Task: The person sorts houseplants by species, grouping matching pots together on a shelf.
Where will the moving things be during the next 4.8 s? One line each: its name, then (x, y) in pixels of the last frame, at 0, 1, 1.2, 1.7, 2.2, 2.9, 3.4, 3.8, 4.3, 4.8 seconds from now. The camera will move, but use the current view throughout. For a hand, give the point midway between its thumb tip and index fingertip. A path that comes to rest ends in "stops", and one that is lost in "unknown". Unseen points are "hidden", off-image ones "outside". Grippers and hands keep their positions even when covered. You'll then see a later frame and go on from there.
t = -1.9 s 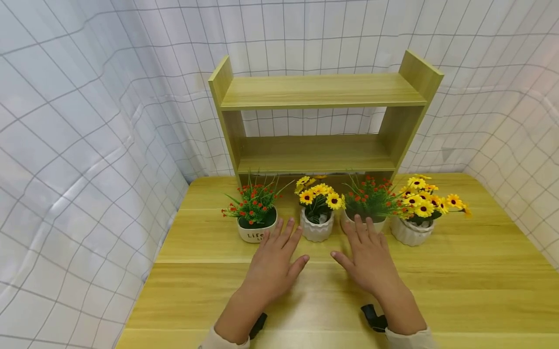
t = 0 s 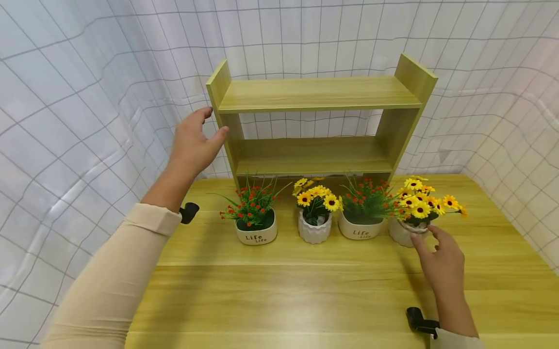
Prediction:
yellow flowers in white pot with twine: (414, 218) (414, 218) (414, 218) (415, 218) (415, 217) (417, 216) (425, 211) (434, 203) (440, 191) (440, 176)
left hand: (211, 118) (216, 125) stops
right hand: (411, 230) (418, 226) (416, 225) (408, 223) (405, 221) (408, 221) (416, 217) (426, 209) (430, 199) (430, 184)

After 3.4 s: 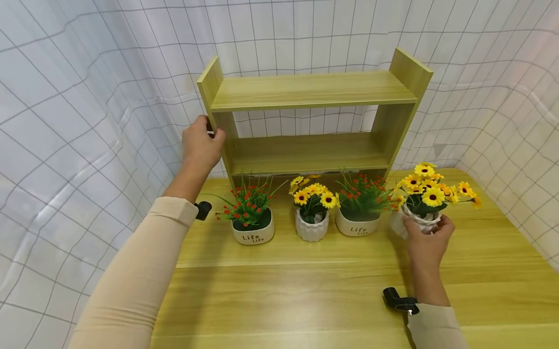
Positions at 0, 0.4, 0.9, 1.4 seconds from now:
yellow flowers in white pot with twine: (422, 207) (431, 199) (436, 187) (436, 172)
right hand: (412, 213) (423, 205) (427, 195) (426, 180)

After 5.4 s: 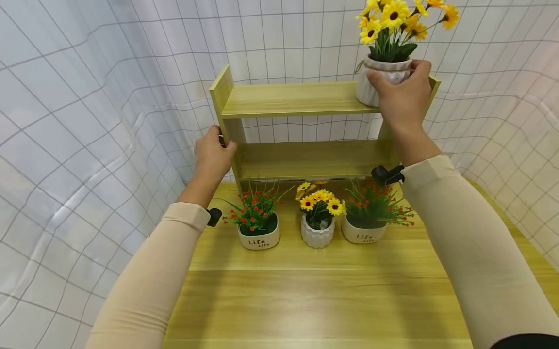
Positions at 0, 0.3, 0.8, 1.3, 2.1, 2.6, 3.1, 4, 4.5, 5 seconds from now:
left hand: (220, 138) (220, 139) (221, 140) (220, 140) (219, 134) (218, 129) (218, 122) (220, 127) stops
right hand: (378, 67) (377, 65) (385, 66) (377, 137) (331, 220) (325, 227) (316, 228) (312, 223) stops

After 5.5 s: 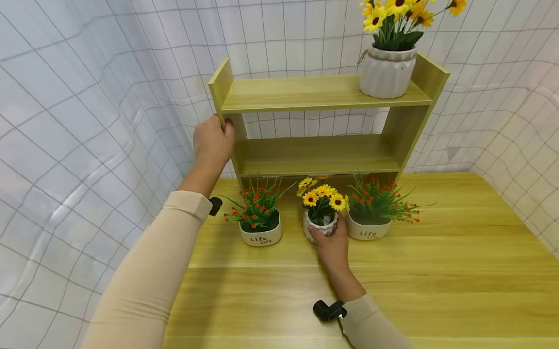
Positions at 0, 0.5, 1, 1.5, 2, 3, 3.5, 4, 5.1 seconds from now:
yellow flowers in white ribbed pot: (321, 213) (322, 214) (324, 212) (324, 212) (327, 207) (342, 168) (348, 135) (348, 97) (296, 58)
right hand: (314, 218) (315, 220) (316, 220) (317, 221) (321, 216) (336, 181) (342, 150) (341, 113) (294, 74)

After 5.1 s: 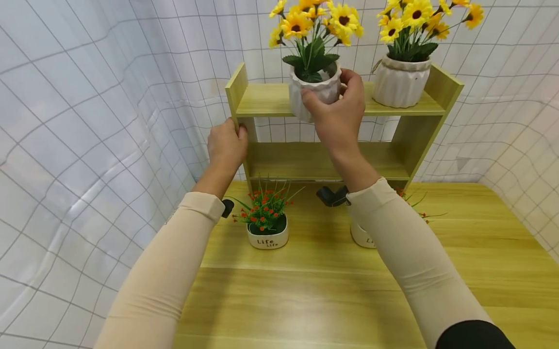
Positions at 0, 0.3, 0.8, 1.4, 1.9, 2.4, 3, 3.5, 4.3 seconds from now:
yellow flowers in white ribbed pot: (313, 66) (303, 63) (285, 58) (275, 55) stops
right hand: (311, 81) (299, 76) (281, 72) (270, 70) (278, 69) (311, 135) (334, 195) (351, 224) (377, 237)

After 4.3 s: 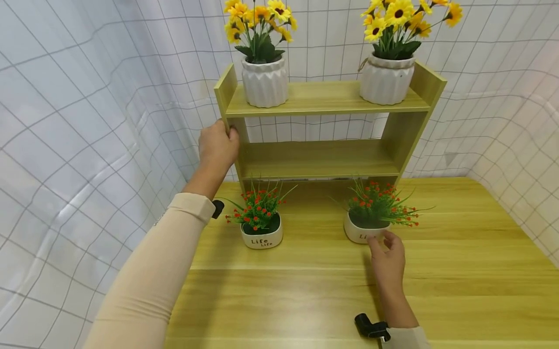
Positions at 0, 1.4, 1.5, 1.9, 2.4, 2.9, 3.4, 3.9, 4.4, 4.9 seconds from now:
right hand: (368, 233) (359, 214) (357, 213) (355, 211) (357, 216) (357, 216) (355, 215) (358, 215) (362, 219) (371, 221)

